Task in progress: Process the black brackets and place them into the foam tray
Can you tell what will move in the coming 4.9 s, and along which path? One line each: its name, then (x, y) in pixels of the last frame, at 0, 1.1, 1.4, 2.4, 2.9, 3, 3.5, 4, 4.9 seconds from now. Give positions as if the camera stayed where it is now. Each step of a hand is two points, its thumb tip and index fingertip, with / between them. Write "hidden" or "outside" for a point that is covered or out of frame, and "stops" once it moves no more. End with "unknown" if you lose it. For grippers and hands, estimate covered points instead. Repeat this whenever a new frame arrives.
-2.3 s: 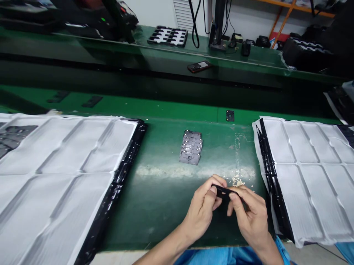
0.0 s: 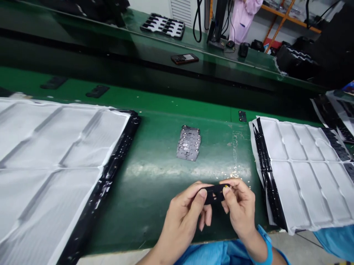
black bracket: (215, 194) (196, 199) (188, 186) (186, 161) stops
black bracket: (98, 91) (98, 91) (98, 91) hidden hidden (135, 85) (179, 222) (198, 217) (215, 193)
left hand: (210, 188)/(217, 193) (187, 192)/(188, 200) (177, 178)/(179, 183) (130, 95)/(120, 91) unknown
right hand: (225, 185)/(218, 188) (206, 188)/(204, 194) (199, 190)/(197, 181) (202, 195)/(196, 195) (202, 193)/(196, 194) (205, 192)/(199, 191) (208, 195)/(199, 191) (216, 193)/(204, 201) (223, 184)/(212, 193)

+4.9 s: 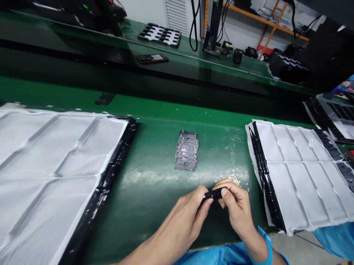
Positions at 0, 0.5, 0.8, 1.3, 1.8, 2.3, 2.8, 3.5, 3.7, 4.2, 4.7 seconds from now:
black bracket: (215, 194) (220, 192) (218, 193) (216, 191) (212, 195) (210, 200) (209, 198) (203, 204) (204, 203) (217, 192) (212, 194)
left hand: (209, 199)/(205, 211) (211, 199)/(207, 211) (212, 200)/(207, 211) (210, 194)/(212, 207) (206, 188)/(206, 207) (203, 189)/(204, 206) (204, 191)/(204, 209) (203, 191)/(205, 208) (203, 192)/(205, 208) (199, 200)/(205, 202) (207, 186)/(213, 185)
right hand: (222, 187)/(211, 197) (224, 189)/(212, 195) (223, 190)/(212, 197) (225, 189)/(215, 190) (223, 196)/(213, 192) (222, 197)/(211, 194) (223, 196)/(212, 192) (221, 197)/(210, 193) (222, 197)/(211, 194) (227, 189)/(219, 186) (222, 191)/(213, 187)

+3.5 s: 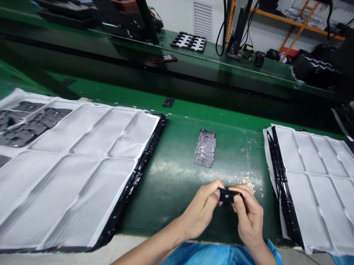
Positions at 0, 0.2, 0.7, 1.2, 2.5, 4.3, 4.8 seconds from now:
black bracket: (228, 196) (229, 196) (235, 189) (230, 189) (225, 191) (223, 192) (219, 192)
left hand: (220, 187)/(220, 204) (220, 188)/(220, 204) (215, 195)/(220, 198) (224, 183)/(228, 183) (221, 182)/(225, 186) unknown
right hand: (236, 196)/(226, 191) (237, 197)/(227, 191) (243, 190)/(234, 186) (237, 191)/(228, 185) (234, 194)/(224, 189) (233, 184)/(224, 189) (232, 188)/(225, 190)

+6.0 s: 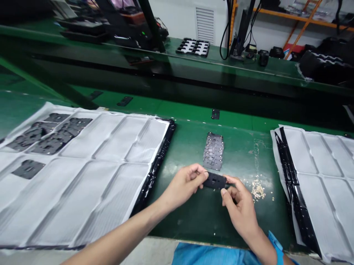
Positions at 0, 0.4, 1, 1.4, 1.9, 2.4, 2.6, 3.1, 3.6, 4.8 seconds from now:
black bracket: (215, 181) (212, 168) stops
black bracket: (216, 114) (216, 114) (228, 119) (237, 123) (258, 198) (246, 206) (249, 204) (246, 198) (245, 196) (250, 190)
left hand: (210, 174)/(207, 180) (207, 161)/(206, 159) (227, 111)/(221, 108) (241, 123)/(240, 122) (245, 200)/(247, 197) (235, 201)/(231, 216) (237, 201)/(235, 214) (232, 200)/(229, 214) (232, 197)/(228, 209) (235, 187)/(237, 202)
right hand: (224, 190)/(222, 179) (226, 193)/(223, 180) (228, 195)/(221, 188) (237, 191)/(231, 185) (243, 193)/(238, 194) (243, 195)/(238, 193) (246, 192)/(239, 200) (243, 192)/(237, 199) (242, 196)/(237, 195) (248, 193)/(245, 199)

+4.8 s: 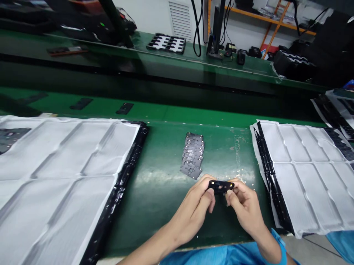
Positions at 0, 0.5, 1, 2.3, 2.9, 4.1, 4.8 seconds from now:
black bracket: (221, 187) (220, 189) (220, 189) (227, 181) (224, 187) (225, 190) (224, 190)
left hand: (213, 186)/(216, 201) (213, 180)/(219, 190) (212, 179)/(219, 189) (227, 187)/(222, 204) (222, 193)/(220, 210) stops
right hand: (228, 190)/(225, 196) (229, 193)/(219, 194) (227, 194)/(218, 195) (249, 187)/(240, 175) (234, 187)/(226, 183) (234, 187)/(226, 187) (233, 187)/(225, 187)

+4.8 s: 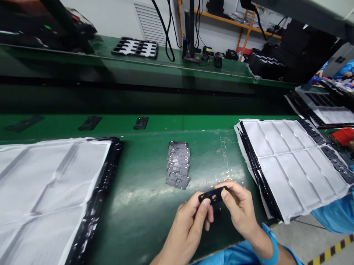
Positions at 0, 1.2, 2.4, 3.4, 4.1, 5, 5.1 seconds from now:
black bracket: (213, 195) (210, 200) (208, 206) (199, 213) (177, 181) (176, 178) (186, 177)
stack of black brackets: (178, 163) (178, 163) (178, 163) (178, 163) (179, 161) (177, 174) (185, 173)
left hand: (211, 199)/(212, 217) (203, 198)/(205, 219) (202, 204)/(204, 224) (192, 210)/(189, 234) (172, 181)/(171, 173) (177, 184)/(172, 178) (188, 180)/(182, 173)
right hand: (222, 190)/(214, 192) (218, 192)/(212, 195) (215, 195)/(209, 200) (205, 200)/(198, 208) (185, 185)/(181, 169) (181, 185)/(179, 180) (188, 185)/(190, 179)

